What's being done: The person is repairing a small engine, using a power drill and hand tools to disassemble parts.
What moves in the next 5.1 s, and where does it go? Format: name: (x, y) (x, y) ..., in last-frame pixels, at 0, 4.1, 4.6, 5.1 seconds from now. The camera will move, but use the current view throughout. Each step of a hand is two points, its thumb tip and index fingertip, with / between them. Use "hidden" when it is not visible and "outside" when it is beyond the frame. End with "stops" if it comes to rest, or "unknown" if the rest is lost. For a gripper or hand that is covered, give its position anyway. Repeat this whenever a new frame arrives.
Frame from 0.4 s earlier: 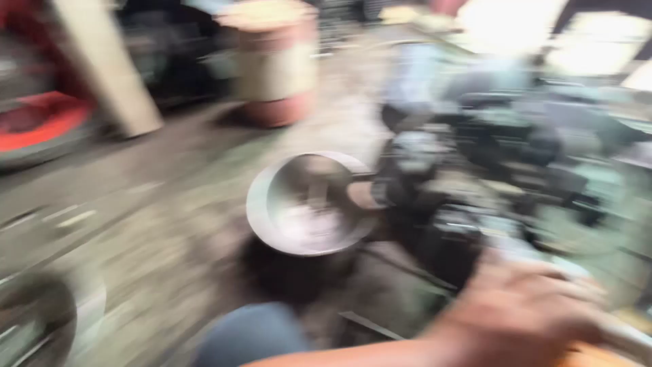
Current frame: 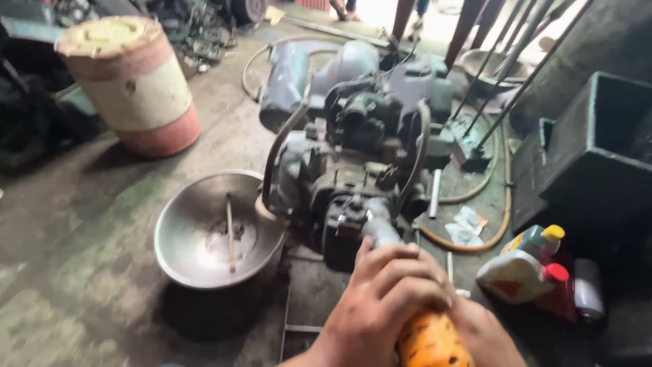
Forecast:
orange cordless drill: (413, 301) (439, 310) (481, 341) outside
left hand: (434, 324)/(442, 306) outside/(444, 324) outside/(521, 357) (305, 342)/(294, 278)
right hand: (428, 332)/(420, 293) (592, 299)/(582, 249) outside/(411, 318) outside/(403, 353)

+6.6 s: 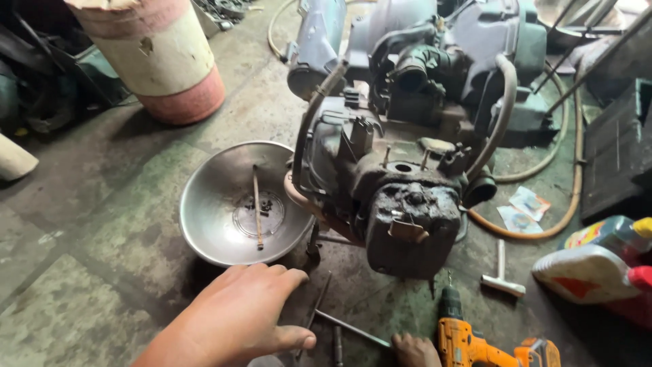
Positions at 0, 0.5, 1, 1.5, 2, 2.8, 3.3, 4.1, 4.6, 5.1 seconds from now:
long metal T-handle wrench: (351, 328) (327, 363) hidden hidden hidden hidden hidden hidden outside outside
left hand: (312, 344)/(302, 281) (304, 269)/(292, 210) (366, 253)/(363, 234) (388, 265)/(391, 215) (387, 277)/(397, 208) (386, 286)/(397, 209) (388, 286)/(399, 210) (384, 286)/(393, 207) (388, 288)/(396, 209) (383, 290)/(390, 210)
right hand: (405, 341)/(404, 337) (430, 363)/(429, 357) outside/(624, 294) (566, 287)/(567, 237) (574, 268)/(575, 219) (577, 284)/(578, 238) (558, 285)/(553, 243) (587, 293)/(583, 244) (569, 273)/(575, 232) (548, 272)/(550, 229)

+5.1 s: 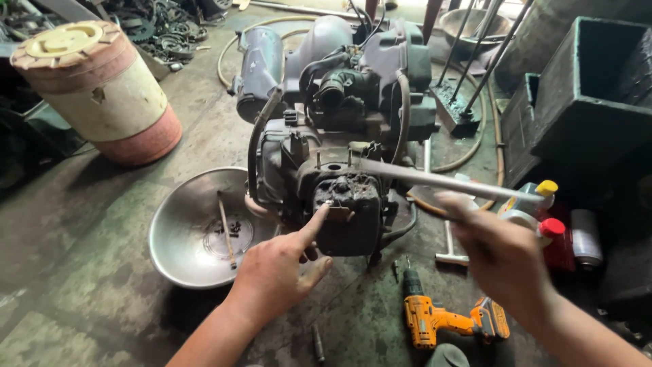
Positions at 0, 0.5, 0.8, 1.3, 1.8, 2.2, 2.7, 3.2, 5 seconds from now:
long metal T-handle wrench: (443, 199) (436, 199) (443, 196) (427, 204) (482, 158) (530, 167) (435, 199) (451, 199) (379, 280)
left hand: (328, 268)/(326, 202) (328, 268)/(327, 199) (329, 267)/(328, 201) (326, 263)/(320, 200) (328, 267)/(323, 203) (327, 265)/(324, 201) (328, 265)/(325, 200) (307, 251)/(305, 204) unknown
right hand: (448, 231)/(443, 197) (457, 231)/(451, 201) (460, 232)/(456, 202) (466, 236)/(459, 207) (491, 214)/(484, 187) (502, 215)/(501, 184) (463, 231)/(463, 201) (464, 232)/(456, 223) (358, 308)/(350, 305)

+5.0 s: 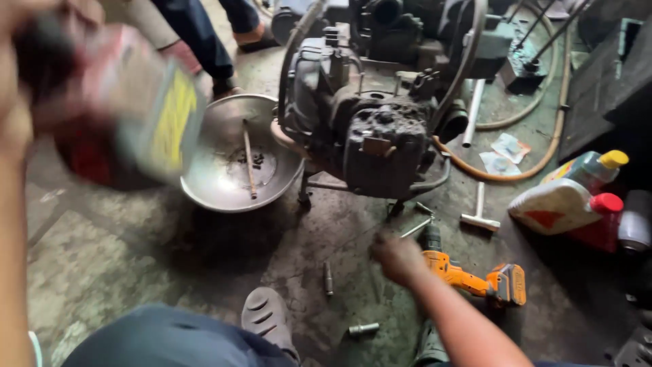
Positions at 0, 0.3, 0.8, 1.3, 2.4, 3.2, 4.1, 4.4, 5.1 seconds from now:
long metal T-handle wrench: (407, 234) (388, 255) (298, 262) stops
red and grey impact wrench: hidden (154, 203) (134, 203) (271, 187) (313, 183) (342, 227) (420, 243) (424, 242) (421, 233)
small steel socket: (424, 209) (424, 209) hidden hidden (473, 186) (458, 184) (408, 161) (408, 160) (408, 154)
right hand: (379, 258)/(372, 254) (351, 272)/(352, 271) (423, 216)/(431, 210) (427, 199)/(437, 190) (495, 190)/(472, 177) (453, 226)/(470, 170) (415, 306)/(412, 281) unknown

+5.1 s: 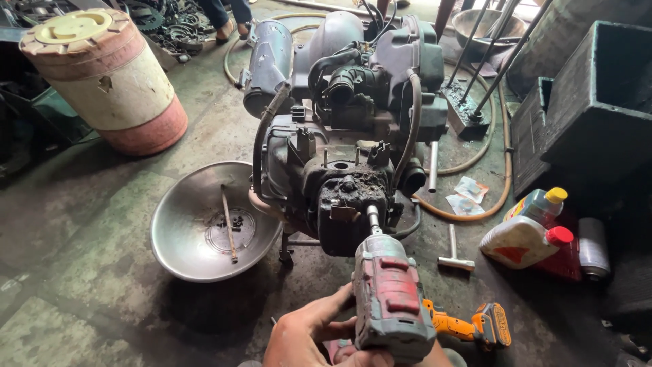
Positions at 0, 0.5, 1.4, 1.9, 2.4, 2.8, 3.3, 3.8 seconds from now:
red and grey impact wrench: (392, 294) (394, 289) (365, 328) (351, 332) (345, 333) stops
small steel socket: (373, 216) (378, 215) (357, 248) (340, 261) stops
left hand: (378, 353)/(355, 276) (387, 356)/(362, 281) outside/(358, 326) outside/(350, 337) outside/(344, 340) outside/(336, 337) outside/(340, 339) outside/(342, 343)

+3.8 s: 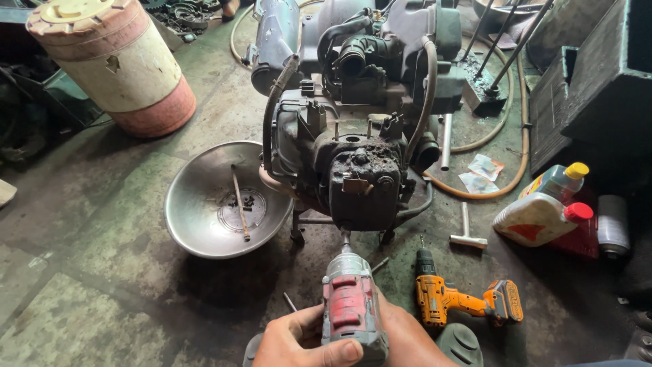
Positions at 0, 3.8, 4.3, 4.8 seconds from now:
red and grey impact wrench: (351, 304) hidden hidden (458, 312)
small steel socket: (346, 238) hidden hidden (423, 224)
left hand: (353, 347)/(350, 312) (261, 190)/(252, 187) (397, 209)/(401, 183) (404, 209)/(387, 186)

